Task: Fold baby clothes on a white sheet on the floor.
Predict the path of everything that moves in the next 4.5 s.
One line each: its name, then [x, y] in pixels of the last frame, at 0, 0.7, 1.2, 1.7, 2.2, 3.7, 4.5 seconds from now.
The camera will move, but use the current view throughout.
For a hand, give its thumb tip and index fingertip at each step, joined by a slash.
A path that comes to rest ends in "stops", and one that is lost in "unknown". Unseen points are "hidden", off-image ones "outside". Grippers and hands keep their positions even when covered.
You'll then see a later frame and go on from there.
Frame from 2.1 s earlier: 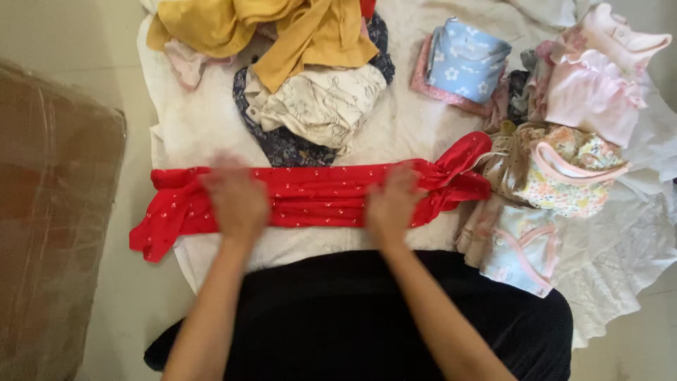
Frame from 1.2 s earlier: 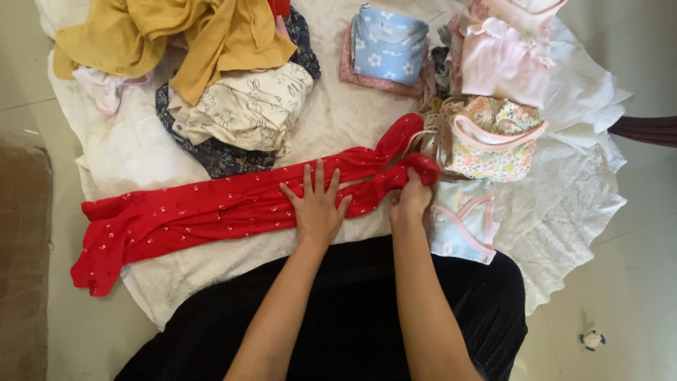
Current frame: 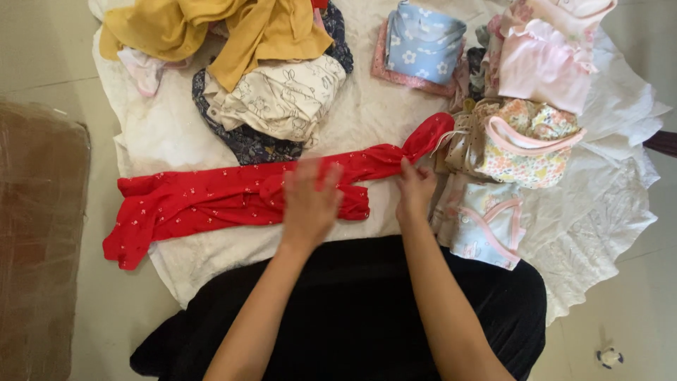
red patterned baby sleepsuit: [264, 196] [242, 199] [239, 196] [255, 193] [260, 202] [260, 189] [266, 195]
left hand: [340, 194]/[335, 165] [272, 174]/[276, 173] [299, 182]/[289, 157] [139, 226]/[108, 232] [164, 244]/[160, 257] [188, 195]/[186, 184] [198, 193]/[191, 182]
right hand: [404, 160]/[418, 164] [314, 218]/[316, 200] [330, 188]/[334, 162] [289, 189]/[293, 165] [193, 260]/[189, 222] [275, 190]/[271, 177] [271, 194]/[271, 180]

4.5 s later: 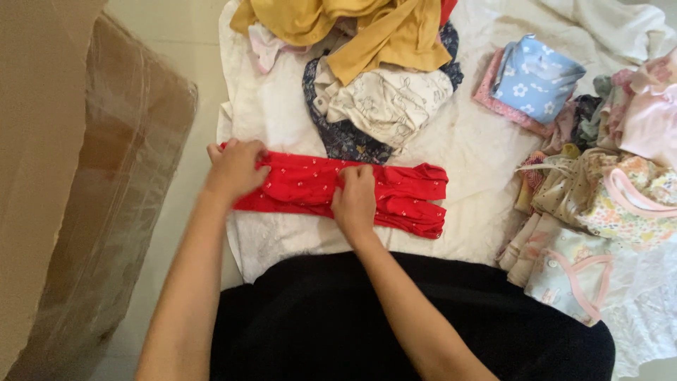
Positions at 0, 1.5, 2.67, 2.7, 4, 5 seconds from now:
red patterned baby sleepsuit: [333, 187] [326, 186] [299, 183] [297, 183] [333, 183] [307, 185]
left hand: [270, 170]/[264, 158] [430, 205]/[414, 175] [321, 178]/[310, 172] [321, 179]/[302, 171] [320, 176]/[331, 167] [306, 191]/[299, 162]
right hand: [339, 188]/[343, 174] [449, 188]/[428, 186] [341, 200]/[344, 173] [340, 200]/[344, 173] [338, 201]/[351, 158] [313, 197]/[314, 168]

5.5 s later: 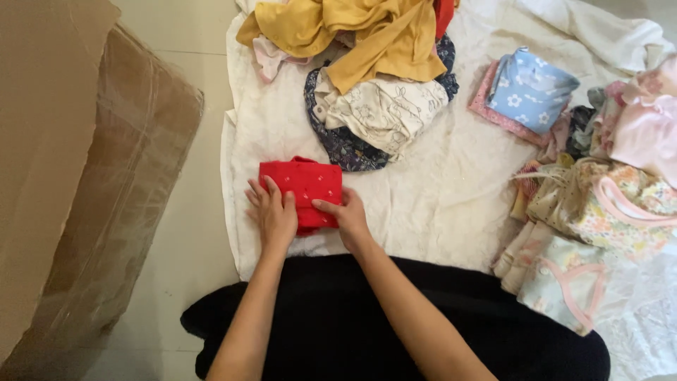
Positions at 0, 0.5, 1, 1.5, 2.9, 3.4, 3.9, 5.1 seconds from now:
red patterned baby sleepsuit: [303, 195] [313, 208] [484, 195] [496, 178] [515, 173] stops
cream animal-print baby sleepsuit: [381, 113] [381, 113] [381, 113] [381, 113] [384, 113] [402, 91] [497, 117] [453, 227]
left hand: [290, 192]/[265, 176] [300, 203]/[300, 179] [452, 178]/[446, 164] [477, 167]/[455, 147] [349, 61]/[342, 56] [374, 123]/[374, 100] outside [420, 70]/outside
right hand: [315, 203]/[322, 185] [328, 240]/[316, 227] [489, 212]/[495, 190] [497, 194]/[496, 199] [400, 145]/[412, 121] [436, 78]/[436, 79] [490, 95]/outside outside

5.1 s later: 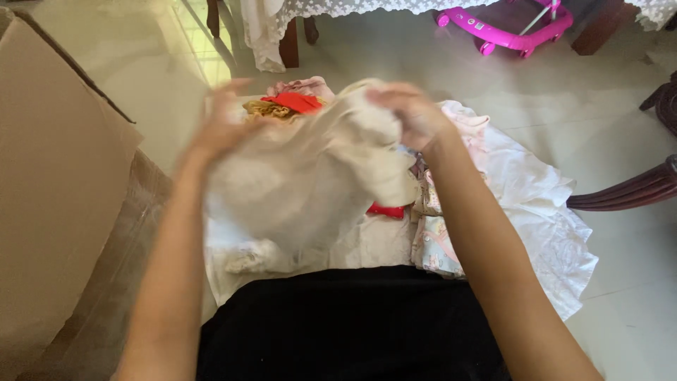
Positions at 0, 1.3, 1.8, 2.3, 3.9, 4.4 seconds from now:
cream animal-print baby sleepsuit: [307, 180] [336, 200] [341, 207] [342, 212] [320, 176] [350, 207]
left hand: [273, 123]/[248, 81] [344, 188]/[353, 165] [347, 173]/[333, 151] [336, 183]/[329, 175] [105, 71]/[86, 66] [353, 182]/[359, 164]
right hand: [373, 93]/[362, 94] [370, 146]/[358, 142] [355, 161]/[363, 154] [353, 151]/[362, 153] [426, 152]/[419, 155] [377, 162]/[361, 153]

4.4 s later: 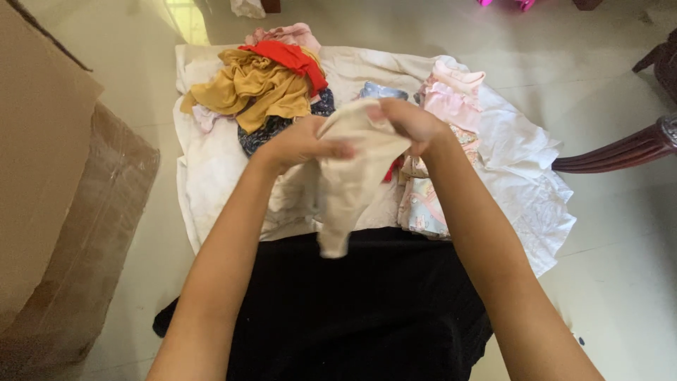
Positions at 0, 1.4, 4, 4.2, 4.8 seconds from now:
cream animal-print baby sleepsuit: [341, 175] [335, 166] [316, 132] [309, 181] [303, 186]
left hand: [345, 148]/[350, 129] [367, 166]/[345, 145] [205, 42]/[205, 36] [239, 119]/[235, 110] [261, 160]/[239, 144]
right hand: [370, 126]/[353, 116] [374, 102]/[378, 111] [434, 25]/[436, 33] [365, 115]/[370, 106] [339, 150]/[346, 135]

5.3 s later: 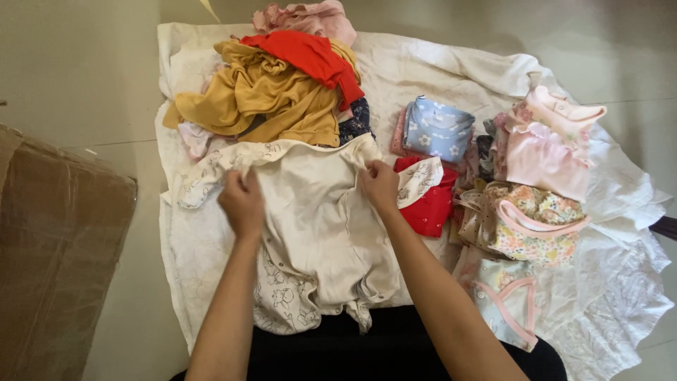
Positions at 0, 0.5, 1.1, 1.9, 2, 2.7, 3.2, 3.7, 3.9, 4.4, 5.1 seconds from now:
left hand: [253, 171]/[251, 186] [312, 178]/[306, 174] [317, 163]/[319, 156] [313, 166]/[313, 162] [312, 166]/[312, 162] [305, 154]/[295, 137] [287, 240]/[278, 236] [318, 256]/[310, 257] [320, 209]/[313, 203] [307, 207]/[305, 203] [316, 210]/[315, 207]
right hand: [360, 171]/[366, 167] [345, 173]/[340, 163] [327, 166]/[329, 160] [329, 171]/[321, 164] [330, 172]/[323, 165] [342, 148]/[341, 135] [369, 219]/[373, 209] [332, 261]/[334, 259] [332, 209]/[328, 202] [318, 208]/[330, 199] [323, 207]/[325, 200]

